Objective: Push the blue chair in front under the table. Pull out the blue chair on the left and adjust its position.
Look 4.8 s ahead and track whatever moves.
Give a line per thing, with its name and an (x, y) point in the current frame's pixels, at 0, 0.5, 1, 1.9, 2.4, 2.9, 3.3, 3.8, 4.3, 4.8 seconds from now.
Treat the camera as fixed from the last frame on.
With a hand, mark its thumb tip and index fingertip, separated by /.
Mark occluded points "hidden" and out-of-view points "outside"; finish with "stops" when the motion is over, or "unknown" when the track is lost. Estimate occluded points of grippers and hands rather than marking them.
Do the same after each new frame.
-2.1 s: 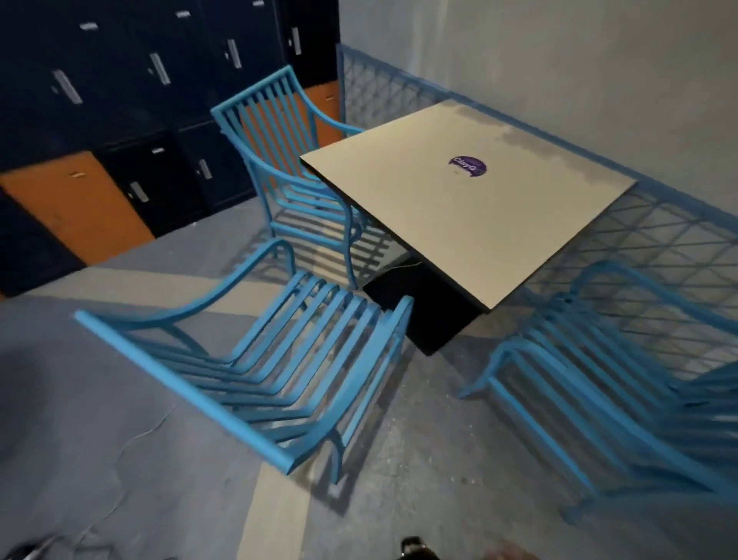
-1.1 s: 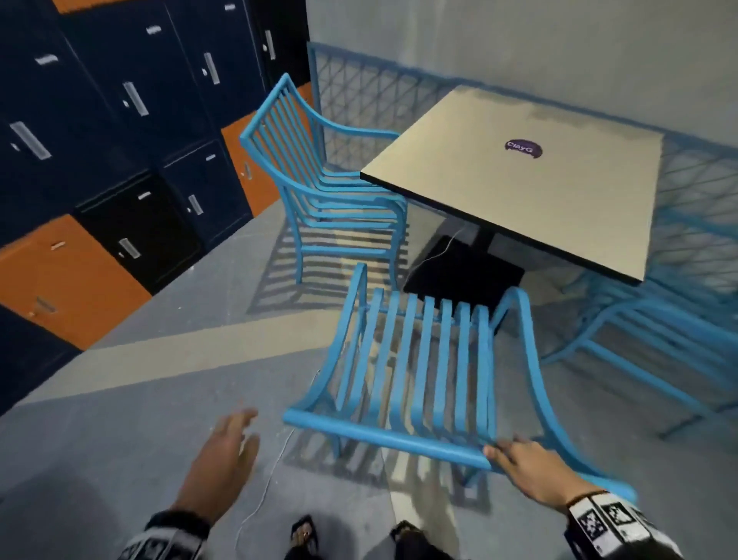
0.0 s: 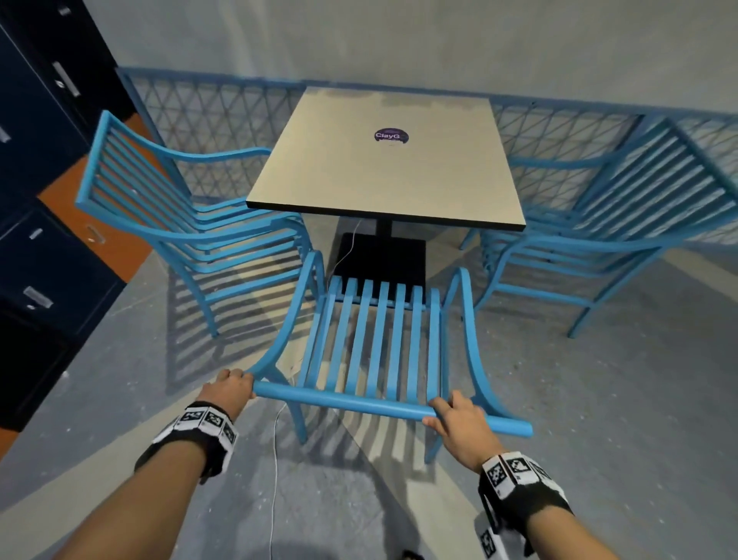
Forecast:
blue slatted metal armchair: (208, 222) (208, 222) (208, 222) (208, 222) (189, 192) (166, 156) (146, 124) (139, 128) (151, 132) (152, 125)

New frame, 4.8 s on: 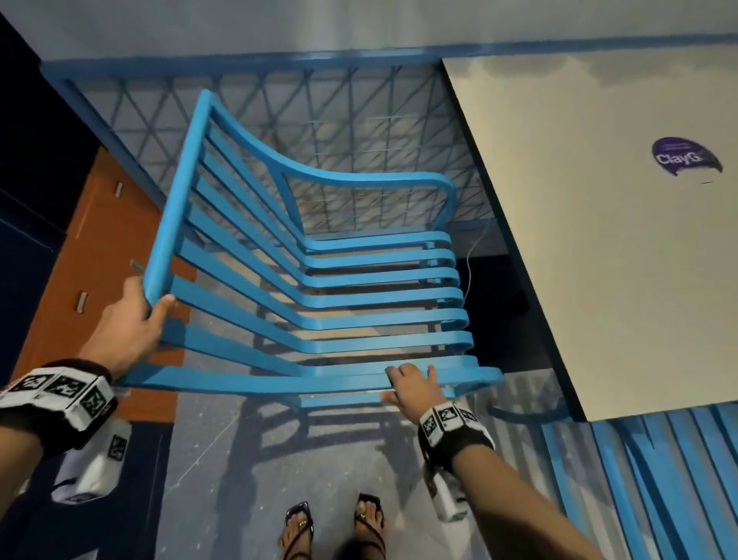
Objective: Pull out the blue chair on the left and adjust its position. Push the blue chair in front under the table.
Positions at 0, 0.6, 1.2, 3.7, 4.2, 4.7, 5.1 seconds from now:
blue slatted metal armchair: (663, 485) (663, 485) (663, 485) (663, 485) (681, 540) (657, 497) (638, 467)
blue slatted metal armchair: (317, 289) (353, 267) (358, 272) (445, 346) stops
left hand: (177, 294)/(156, 290) (247, 264)/(237, 266) (261, 271)/(249, 269) unknown
right hand: (384, 391)/(390, 366) (431, 356)/(440, 348) (445, 356)/(450, 350) unknown

